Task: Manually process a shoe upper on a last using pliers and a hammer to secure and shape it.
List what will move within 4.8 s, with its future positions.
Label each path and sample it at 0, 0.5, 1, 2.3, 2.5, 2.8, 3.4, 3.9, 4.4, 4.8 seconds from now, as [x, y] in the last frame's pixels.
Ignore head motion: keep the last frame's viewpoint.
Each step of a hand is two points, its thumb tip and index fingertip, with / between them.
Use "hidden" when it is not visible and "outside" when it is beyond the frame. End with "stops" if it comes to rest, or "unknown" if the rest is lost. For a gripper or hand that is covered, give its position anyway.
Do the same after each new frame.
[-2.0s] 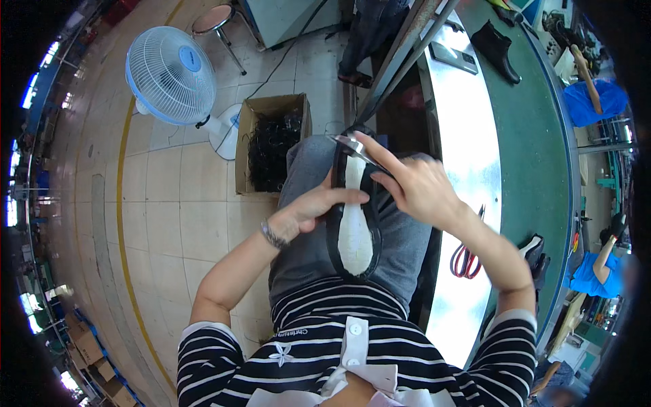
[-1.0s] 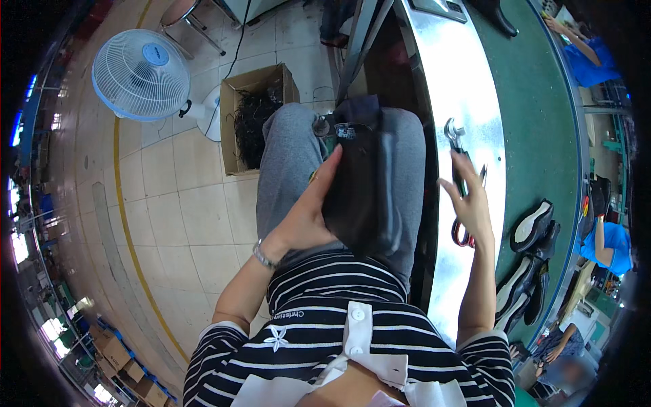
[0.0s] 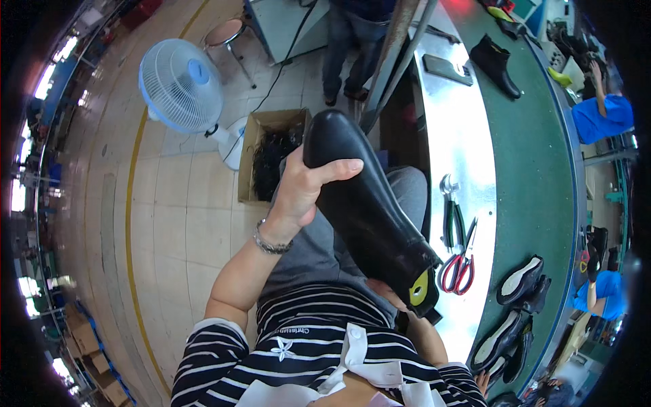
black ankle boot on a last: [368, 209] [529, 217] [530, 228] stops
black ankle boot on a last: [495, 65] [495, 65] [495, 65] [512, 125] [473, 170] [413, 188] [308, 190] [329, 207] [323, 199] [325, 200]
green-handled lasting pliers: [452, 212] [452, 212] [452, 212] [452, 212] [452, 212] [452, 212] [451, 204] [418, 190] [354, 165] [356, 173]
thin black tie string: hidden hidden hidden hidden hidden hidden [290, 216] [331, 180] [339, 186] [341, 186]
left hand: [356, 165]/[354, 145] [365, 189]/[361, 158] [332, 182]/[322, 161] [391, 175]/[389, 117] [423, 234]/[452, 139] [391, 237]/[400, 157] [305, 226]/[301, 194] [335, 187]/[331, 176] [332, 152]/[338, 141] [335, 154]/[340, 144]
right hand: [368, 283]/[393, 238] [541, 229]/[541, 226] [537, 163]/[542, 156] [547, 105]/[541, 101] [515, 138]/[507, 128] [449, 148]/[444, 136] [447, 213]/[459, 199] [417, 204]/[421, 177] [360, 174]/[358, 155] [360, 193]/[365, 158]

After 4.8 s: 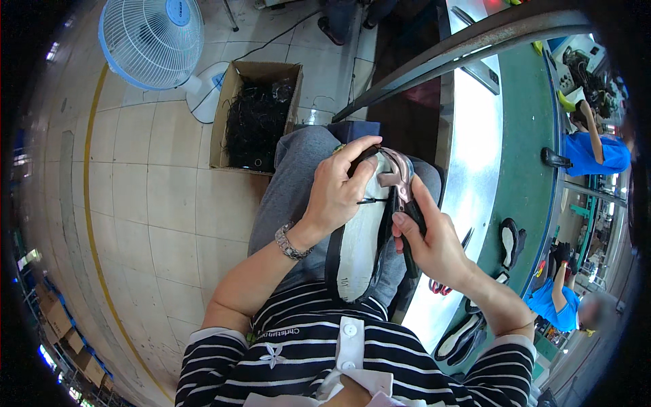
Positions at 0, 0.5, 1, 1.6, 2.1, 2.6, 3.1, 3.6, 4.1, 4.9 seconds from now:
black ankle boot on a last: [359, 224] [358, 224] [358, 222] [359, 225] [373, 221] [377, 210] [363, 223] stops
green-handled lasting pliers: [406, 203] [408, 204] [411, 199] [522, 209] [474, 158] [456, 122] [525, 112] [421, 180] [438, 176] [409, 203]
thin black tie string: [371, 200] [370, 197] [371, 189] [371, 187] [378, 192] [374, 200] [365, 193] [373, 194] [372, 195] [367, 199]
left hand: [372, 161]/[374, 144] [370, 159]/[374, 141] [374, 145]/[377, 133] [376, 155]/[377, 133] [383, 154]/[381, 138] [378, 159]/[378, 141] [380, 157]/[385, 138] [370, 153]/[373, 136] [372, 156]/[375, 138] [361, 161]/[366, 147]
right hand: [398, 218]/[405, 173] [403, 219]/[407, 171] [402, 203]/[402, 159] [512, 182]/[534, 159] [454, 125]/[454, 129] [439, 110]/[436, 108] [517, 93]/[487, 80] [383, 205]/[411, 173] [419, 177]/[427, 166] [399, 214]/[401, 207]

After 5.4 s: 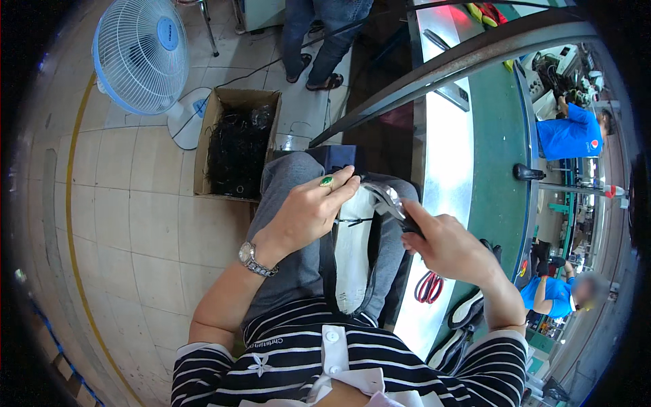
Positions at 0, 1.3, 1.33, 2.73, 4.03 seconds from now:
green-handled lasting pliers: [402, 214] [401, 235] [399, 234] [387, 221] [384, 213]
left hand: [341, 198]/[359, 180] [348, 184]/[351, 167] [348, 183]/[351, 167] [353, 182]/[360, 169] [345, 191]/[354, 168]
right hand: [411, 237]/[408, 207] [398, 245]/[390, 210] [397, 248]/[386, 214] [386, 244]/[389, 207] [383, 235]/[386, 187]

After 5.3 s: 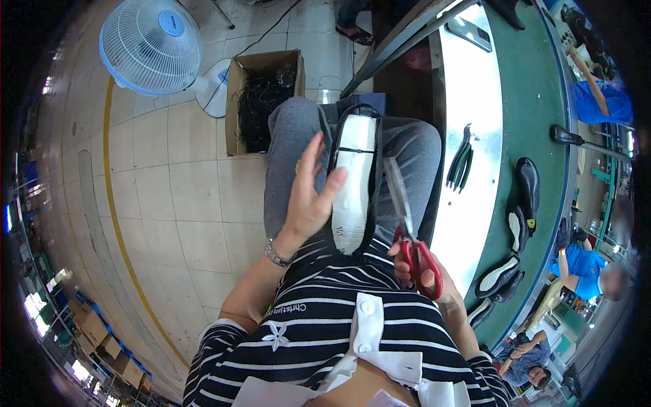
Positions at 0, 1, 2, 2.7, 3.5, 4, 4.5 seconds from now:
black ankle boot on a last: [354, 183] [359, 175] [360, 171] [369, 177] [368, 175] [371, 177] [394, 162]
green-handled lasting pliers: [462, 158] [462, 158] [443, 171] [416, 172] [400, 162] [431, 114] [484, 150]
red-handled scissors: [410, 239] [471, 216] [475, 208] stops
left hand: [341, 171]/[320, 137] [351, 141]/[358, 113] [359, 156]/[362, 122] [190, 137]/[195, 122] [359, 97]/[375, 104] [376, 126]/[374, 104] [426, 174]/[428, 148]
right hand: [429, 280]/[391, 252] [464, 226]/[476, 225] [436, 179]/[429, 171] [411, 198]/[420, 157] [398, 182]/[406, 144] [424, 160]/[425, 100] [468, 164]/[473, 140]

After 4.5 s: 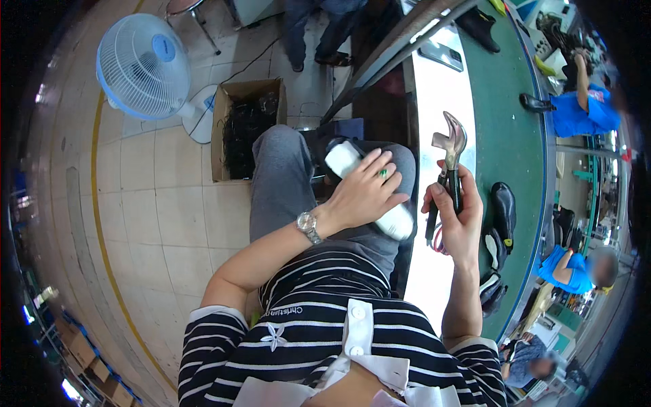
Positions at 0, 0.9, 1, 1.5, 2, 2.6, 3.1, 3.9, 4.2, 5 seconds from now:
black ankle boot on a last: [368, 189] [380, 166] [384, 167] [383, 162] [380, 159] [382, 157] [382, 158] [377, 155] [374, 158] [327, 205]
green-handled lasting pliers: [450, 173] [429, 192] [429, 192] [430, 170] [427, 162] [421, 165] [419, 151] [393, 151] [398, 145] [337, 221]
left hand: [399, 198]/[400, 173] [382, 188]/[394, 145] [384, 189]/[400, 149] [385, 184]/[397, 152] [389, 179]/[399, 148] [391, 171]/[392, 153] [363, 165]/[370, 137] [345, 173]/[346, 135] [345, 178]/[351, 140] [299, 209]/[298, 208]
right hand: [435, 186]/[440, 163] [412, 196]/[417, 165] [412, 200]/[423, 169] [423, 179]/[431, 148] [419, 169]/[430, 135] [419, 176]/[427, 136] [410, 171]/[429, 128] [381, 174]/[392, 127] [396, 158]/[401, 115] [360, 236]/[342, 198]

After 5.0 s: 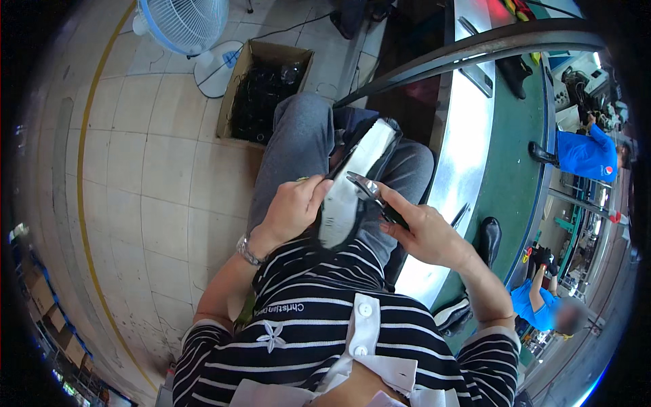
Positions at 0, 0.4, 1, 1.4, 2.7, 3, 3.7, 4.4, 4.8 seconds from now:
green-handled lasting pliers: [382, 202] [372, 212] [398, 186] [385, 158] [369, 234] [374, 210] [353, 224] [356, 243] [339, 269]
left hand: [327, 183]/[323, 182] [341, 205]/[335, 192] [361, 172]/[355, 144] [363, 171]/[356, 145] [342, 195]/[344, 168] [347, 213]/[342, 164] [343, 245]/[338, 175] [347, 247]/[352, 218] [343, 244]/[351, 225]
right hand: [387, 223]/[378, 182] [379, 232]/[361, 191] [398, 205]/[382, 156] [386, 171]/[377, 132] [380, 242]/[354, 217] [379, 226]/[361, 184] [375, 232]/[339, 201] [370, 253]/[333, 230] [357, 262]/[326, 259]

